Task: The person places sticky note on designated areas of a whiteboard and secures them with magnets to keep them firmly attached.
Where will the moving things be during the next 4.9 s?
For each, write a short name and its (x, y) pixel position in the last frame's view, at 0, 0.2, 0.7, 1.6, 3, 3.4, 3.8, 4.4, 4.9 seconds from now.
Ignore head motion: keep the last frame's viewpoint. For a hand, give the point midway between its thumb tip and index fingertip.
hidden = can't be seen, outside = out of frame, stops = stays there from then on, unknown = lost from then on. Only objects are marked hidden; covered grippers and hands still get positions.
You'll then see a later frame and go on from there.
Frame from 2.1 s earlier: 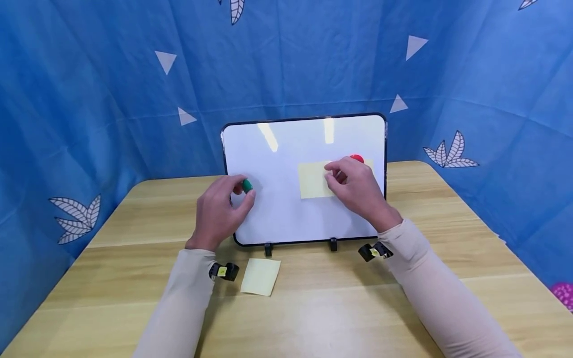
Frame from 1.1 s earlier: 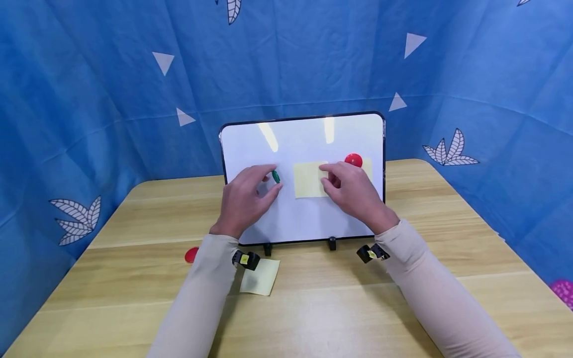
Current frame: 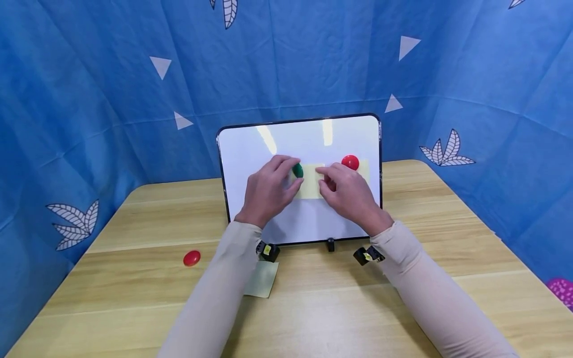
green round magnet: (298, 171) (302, 170) (305, 167) stops
left hand: (298, 171) (302, 171) (304, 168) (307, 164) (308, 166) (301, 171) (289, 181) (281, 201) (269, 213)
right hand: (314, 178) (314, 178) (314, 178) (315, 178) (315, 180) (312, 184) (301, 195) (284, 219) (275, 241)

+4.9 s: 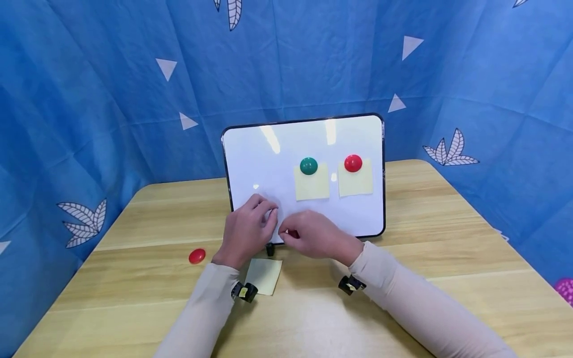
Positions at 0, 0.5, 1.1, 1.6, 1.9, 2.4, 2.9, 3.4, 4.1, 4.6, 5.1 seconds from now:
left hand: (273, 211) (263, 220) (246, 227) (230, 232) (219, 233) (202, 236) (199, 242) (195, 245) (193, 249) stops
right hand: (279, 239) (271, 259) (272, 268) (276, 275) (276, 275) (278, 274) (274, 272) (274, 271) (275, 266) stops

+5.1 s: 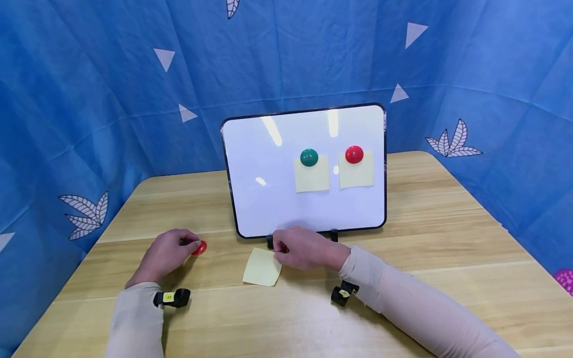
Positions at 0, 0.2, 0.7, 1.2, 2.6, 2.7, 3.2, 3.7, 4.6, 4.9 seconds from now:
red round magnet: (200, 248) (200, 247) (197, 245) (198, 244) (201, 238) (202, 238) (205, 237) (208, 236) (212, 233) (213, 232)
yellow sticky note: (262, 266) (263, 265) (263, 265) (264, 263) (268, 253) (268, 253) (267, 252) (265, 252) (268, 245) (268, 241)
left hand: (196, 245) (197, 246) (198, 249) (199, 248) (201, 242) (201, 242) (204, 241) (208, 240) (211, 237) (211, 235)
right hand: (274, 256) (274, 255) (270, 253) (271, 251) (271, 241) (271, 240) (271, 240) (271, 240) (273, 235) (273, 231)

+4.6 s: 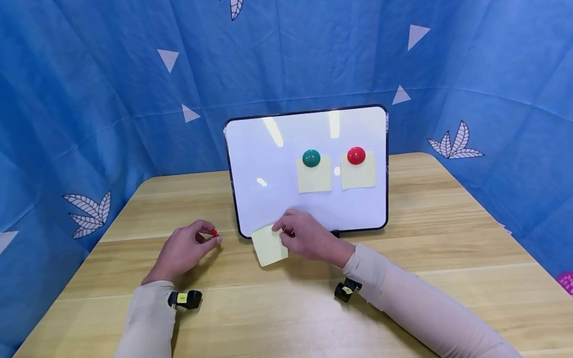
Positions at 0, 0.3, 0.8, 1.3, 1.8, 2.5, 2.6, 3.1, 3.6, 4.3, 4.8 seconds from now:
red round magnet: (214, 233) (215, 232) (217, 230) (219, 226) (221, 221) (220, 217) (220, 216) (222, 215) (225, 213) (230, 209) (232, 202)
yellow sticky note: (269, 245) (270, 241) (271, 235) (272, 229) (274, 224) (274, 221) (274, 220) (276, 214) (275, 200) (268, 188) (270, 185)
left hand: (213, 237) (213, 235) (216, 232) (219, 227) (220, 223) (219, 219) (218, 219) (219, 216) (223, 215) (227, 211) (231, 204)
right hand: (275, 235) (275, 231) (277, 226) (279, 222) (280, 217) (281, 213) (282, 213) (283, 206) (281, 192) (273, 179) (274, 176)

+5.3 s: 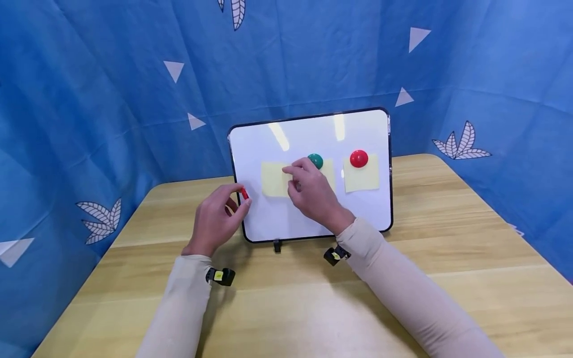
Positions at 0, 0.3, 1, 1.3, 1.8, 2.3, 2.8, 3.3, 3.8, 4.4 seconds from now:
red round magnet: (244, 194) (248, 189) (252, 181) (252, 179) (257, 176) (260, 174) (265, 171) (270, 169) (272, 165) (275, 164)
left hand: (243, 195) (247, 191) (249, 182) (250, 180) (255, 178) (257, 175) (264, 171) (269, 170) (271, 166) (274, 165)

